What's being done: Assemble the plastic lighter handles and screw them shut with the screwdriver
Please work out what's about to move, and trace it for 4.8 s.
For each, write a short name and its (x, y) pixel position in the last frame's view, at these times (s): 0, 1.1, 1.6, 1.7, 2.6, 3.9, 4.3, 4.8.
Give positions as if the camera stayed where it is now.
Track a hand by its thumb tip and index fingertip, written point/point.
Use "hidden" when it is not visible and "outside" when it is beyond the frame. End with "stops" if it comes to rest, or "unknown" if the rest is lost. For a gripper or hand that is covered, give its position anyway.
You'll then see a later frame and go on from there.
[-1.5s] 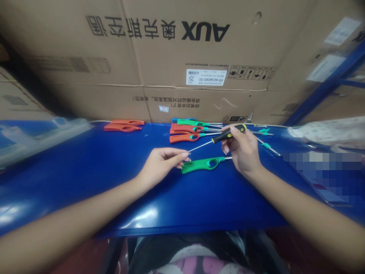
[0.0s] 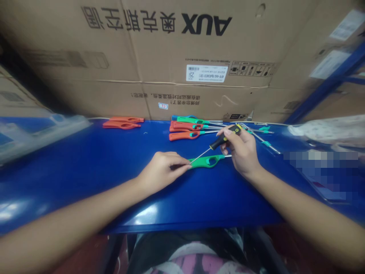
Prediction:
black and yellow screwdriver: (220, 142) (214, 149) (222, 131) (224, 128) (219, 133) (223, 135) (218, 137) (214, 141)
green utility lighter: (205, 161) (211, 160) (206, 162) (206, 162) (215, 165) (214, 166) stops
left hand: (191, 167)/(193, 167) (198, 178)/(197, 180) (190, 176)/(193, 153) (186, 172)/(189, 153) (200, 178)/(202, 164) (198, 168)/(196, 167) (199, 177)/(199, 164) (198, 176)/(199, 164)
right hand: (224, 130)/(221, 135) (207, 164)/(207, 131) (213, 143)/(225, 108) (214, 138)/(228, 107) (209, 143)/(223, 115) (212, 145)/(232, 117) (209, 148)/(225, 120) (204, 154)/(220, 125)

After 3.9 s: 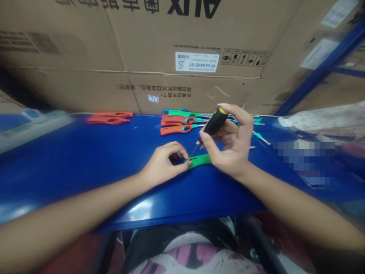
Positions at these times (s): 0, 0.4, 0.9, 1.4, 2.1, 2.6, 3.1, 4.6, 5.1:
black and yellow screwdriver: (212, 127) (207, 129) (203, 133) (200, 133) (202, 129) (200, 131) (203, 133) stops
left hand: (189, 162)/(187, 161) (191, 171)/(190, 158) (190, 170)/(190, 159) (189, 170)/(191, 159) (190, 170)/(195, 158) stops
right hand: (201, 138)/(220, 107) (198, 141)/(213, 110) (194, 147)/(208, 116) (194, 145)/(201, 116) (193, 140)/(198, 111) (195, 139)/(197, 112) (193, 144)/(194, 117) (200, 138)/(194, 118) (207, 132)/(196, 109)

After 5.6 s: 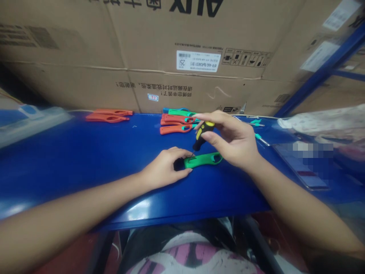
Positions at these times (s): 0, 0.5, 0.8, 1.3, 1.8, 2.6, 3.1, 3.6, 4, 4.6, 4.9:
right hand: (204, 134)/(195, 116) (201, 136)/(196, 118) (204, 129)/(199, 110) (201, 137)/(193, 113) (201, 136)/(192, 110) (200, 136)/(193, 119) (200, 137)/(196, 119) (205, 138)/(190, 117) (206, 138)/(191, 118) (201, 136)/(192, 122) (204, 136)/(190, 119)

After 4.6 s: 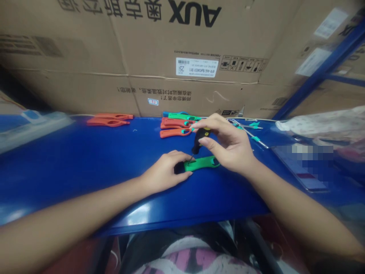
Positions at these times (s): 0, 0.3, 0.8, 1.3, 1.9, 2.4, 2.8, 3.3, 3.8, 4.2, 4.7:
right hand: (200, 141)/(191, 127) (203, 140)/(189, 125) (198, 142)/(192, 128) (205, 141)/(187, 129) (199, 142)/(192, 126) (201, 142)/(186, 122) (197, 144)/(184, 125) (198, 140)/(192, 127) (203, 137)/(189, 117) (205, 134)/(189, 120) (196, 145)/(185, 131)

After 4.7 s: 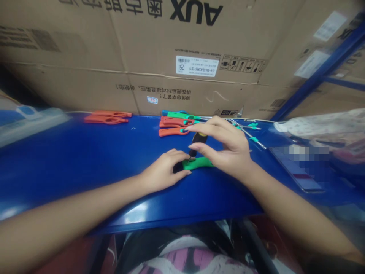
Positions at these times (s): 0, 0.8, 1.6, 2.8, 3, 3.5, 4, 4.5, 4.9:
right hand: (195, 144)/(184, 130) (195, 144)/(182, 127) (198, 140)/(184, 125) (196, 143)/(187, 123) (195, 143)/(186, 123) (193, 142)/(186, 125) (196, 139)/(184, 122) (199, 138)/(185, 123) (201, 142)/(184, 129)

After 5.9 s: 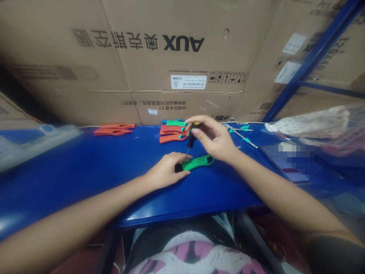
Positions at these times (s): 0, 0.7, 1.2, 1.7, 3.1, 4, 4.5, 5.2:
black and yellow screwdriver: (192, 136) (231, 131) (228, 134) hidden (229, 139) stops
green utility lighter: (202, 161) (186, 150) (183, 118) stops
orange lighter handle half: (112, 131) (112, 131) (112, 131) (112, 131) (188, 166) (195, 159) (192, 165) (191, 164)
orange lighter handle half: hidden hidden hidden hidden (189, 163) (192, 152) (190, 153) (189, 153)
left hand: (189, 172)/(192, 161) (168, 153)/(170, 150) (166, 123)/(166, 122) (166, 121)/(167, 115) (191, 172)/(195, 166) (182, 157)/(184, 150) (190, 170)/(196, 157) (183, 168)/(192, 161)
right hand: (195, 130)/(188, 123) (230, 134)/(225, 129) (225, 138)/(223, 133) (221, 134)/(218, 129) (196, 169)/(195, 166) (203, 150)/(208, 155) (215, 134)/(215, 135) (235, 124)/(235, 123)

